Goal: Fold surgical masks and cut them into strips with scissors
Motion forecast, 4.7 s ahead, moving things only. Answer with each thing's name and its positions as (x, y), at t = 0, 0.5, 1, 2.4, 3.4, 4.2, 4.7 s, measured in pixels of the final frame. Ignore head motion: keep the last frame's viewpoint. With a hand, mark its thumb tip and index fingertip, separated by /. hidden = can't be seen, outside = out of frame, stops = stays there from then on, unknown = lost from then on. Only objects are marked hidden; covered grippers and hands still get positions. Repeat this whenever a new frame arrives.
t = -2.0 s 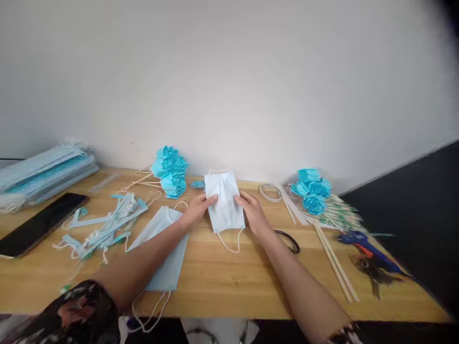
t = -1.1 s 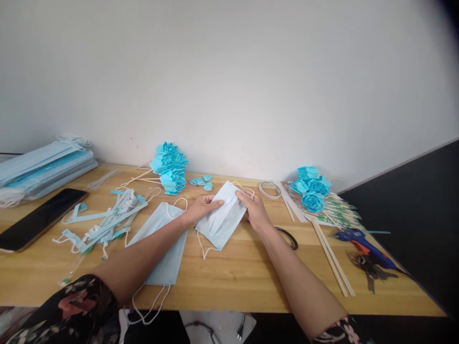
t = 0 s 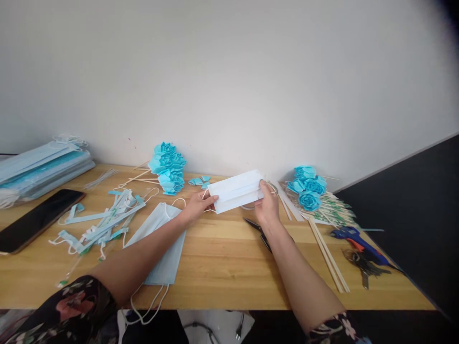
light blue surgical mask: (236, 191) (237, 192) (220, 223) (217, 209) (219, 203) (225, 201) (219, 196)
left hand: (221, 196)/(219, 198) (207, 181)/(219, 197) (224, 205)/(224, 209) (213, 186)/(214, 196) (208, 183)/(217, 191) (214, 188)/(209, 196) (208, 183)/(209, 189)
right hand: (260, 180)/(259, 182) (261, 180)/(260, 182) (231, 192)/(231, 197) (231, 192)/(235, 204) (227, 196)/(233, 207) (241, 186)/(238, 195) (230, 194)/(236, 205)

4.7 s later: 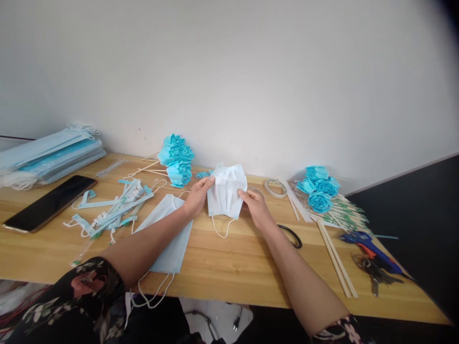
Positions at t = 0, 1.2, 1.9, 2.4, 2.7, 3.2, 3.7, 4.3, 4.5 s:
light blue surgical mask: (227, 191) (231, 180) (234, 186) (237, 191) (231, 194) (237, 193) (231, 198) (230, 213) (234, 213)
left hand: (217, 177)/(217, 183) (220, 181)/(221, 187) (221, 180)/(219, 195) (223, 187)/(222, 187) (222, 189)/(219, 194) (231, 198)/(222, 205) (225, 187)/(223, 193) (232, 199)/(225, 207) (236, 207)/(231, 211)
right hand: (238, 190)/(243, 202) (235, 190)/(235, 201) (240, 187)/(237, 198) (236, 192)/(236, 199) (233, 197)/(232, 190) (246, 184)/(245, 190) (238, 189)/(240, 199) (239, 190)/(237, 191) (246, 184)/(245, 191)

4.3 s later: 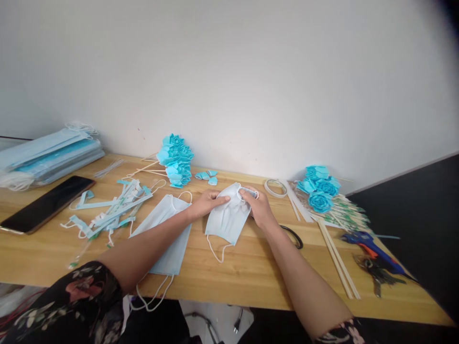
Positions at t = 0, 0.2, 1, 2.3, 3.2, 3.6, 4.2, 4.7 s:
light blue surgical mask: (229, 213) (234, 214) (230, 192) (232, 211) (236, 191) (234, 199) (240, 199) (238, 195)
left hand: (232, 199)/(225, 207) (236, 207)/(231, 211) (223, 184)/(225, 180) (225, 187)/(221, 188) (225, 186)/(231, 190) (231, 200)/(229, 196) (236, 212)/(231, 212) (234, 201)/(233, 201)
right hand: (239, 190)/(237, 191) (246, 184)/(245, 191) (246, 185)/(240, 186) (234, 196)/(238, 203) (246, 187)/(245, 184) (253, 185)/(246, 183) (260, 180)/(259, 183) (244, 188)/(241, 187)

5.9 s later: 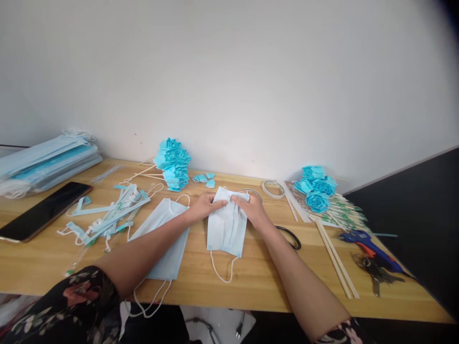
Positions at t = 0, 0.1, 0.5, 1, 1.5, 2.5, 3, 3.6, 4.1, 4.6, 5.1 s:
light blue surgical mask: (228, 222) (229, 223) (236, 206) (243, 193) (241, 206) (228, 213) (227, 214) (228, 210) (227, 212) (234, 206) (218, 191)
left hand: (230, 203)/(223, 207) (231, 205)/(224, 208) (231, 206)/(221, 210) (226, 193)/(221, 204) (231, 202)/(222, 213) unknown
right hand: (231, 197)/(236, 203) (231, 196)/(234, 202) (250, 184)/(247, 188) (246, 185)/(244, 187) (239, 192)/(237, 201) (223, 202)/(230, 213) (222, 203)/(229, 213) (222, 200)/(229, 211) (220, 201)/(224, 212) (233, 192)/(234, 202) (252, 185)/(245, 186)

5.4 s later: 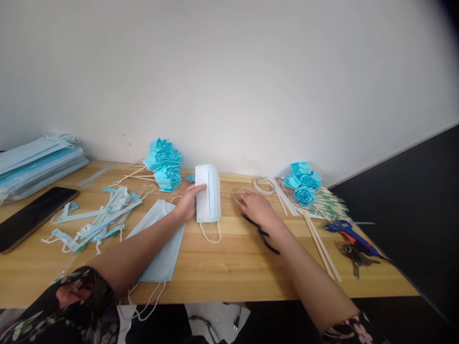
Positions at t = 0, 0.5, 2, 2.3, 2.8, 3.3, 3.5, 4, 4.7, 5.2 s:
light blue surgical mask: (208, 193) (208, 194) (259, 174) (291, 180) (226, 186) (226, 186) (235, 180) (263, 187) (227, 191) (223, 198)
coil of thin silver wire: (242, 196) (264, 183) hidden hidden (264, 183) stops
left hand: (208, 184)/(208, 184) (210, 186)/(209, 187) (208, 180)/(221, 194) (209, 182)/(222, 196) (211, 185)/(219, 197) (219, 192)/(220, 192) (217, 188)/(221, 189) (214, 186)/(221, 189) (208, 181)/(219, 196) (216, 188)/(216, 194)
right hand: (242, 204)/(242, 206) (266, 186)/(267, 189) (259, 180)/(259, 179) (266, 173)/(258, 179) (231, 184)/(230, 190) (222, 194)/(224, 192) (229, 186)/(230, 186) (245, 185)/(246, 193) (226, 193)/(227, 194) (224, 193)/(221, 189)

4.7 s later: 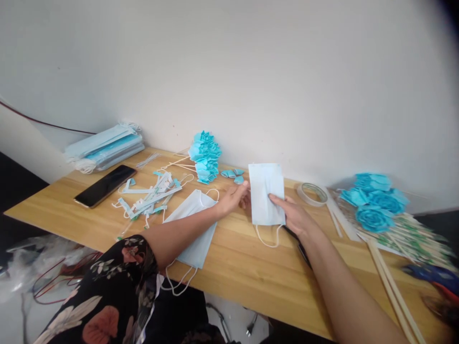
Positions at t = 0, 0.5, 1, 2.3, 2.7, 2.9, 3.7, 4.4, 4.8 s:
light blue surgical mask: (267, 194) (261, 200) (257, 201) (267, 206) (264, 209) (263, 207) (264, 194) (287, 199) (340, 204)
left hand: (249, 180)/(257, 198) (256, 189)/(253, 195) (249, 181)/(243, 193) (250, 182)/(253, 201) (256, 193)/(254, 199) (255, 191)/(252, 198) (250, 183)/(247, 193) (221, 193)/(223, 197) (155, 174)/(166, 170)
right hand: (266, 195)/(266, 197) (264, 196)/(260, 191) (265, 194)/(260, 193) (270, 189)/(267, 193) (264, 192)/(262, 197) (265, 192)/(262, 197) (266, 192)/(264, 197) (286, 187)/(289, 197) (336, 183)/(328, 194)

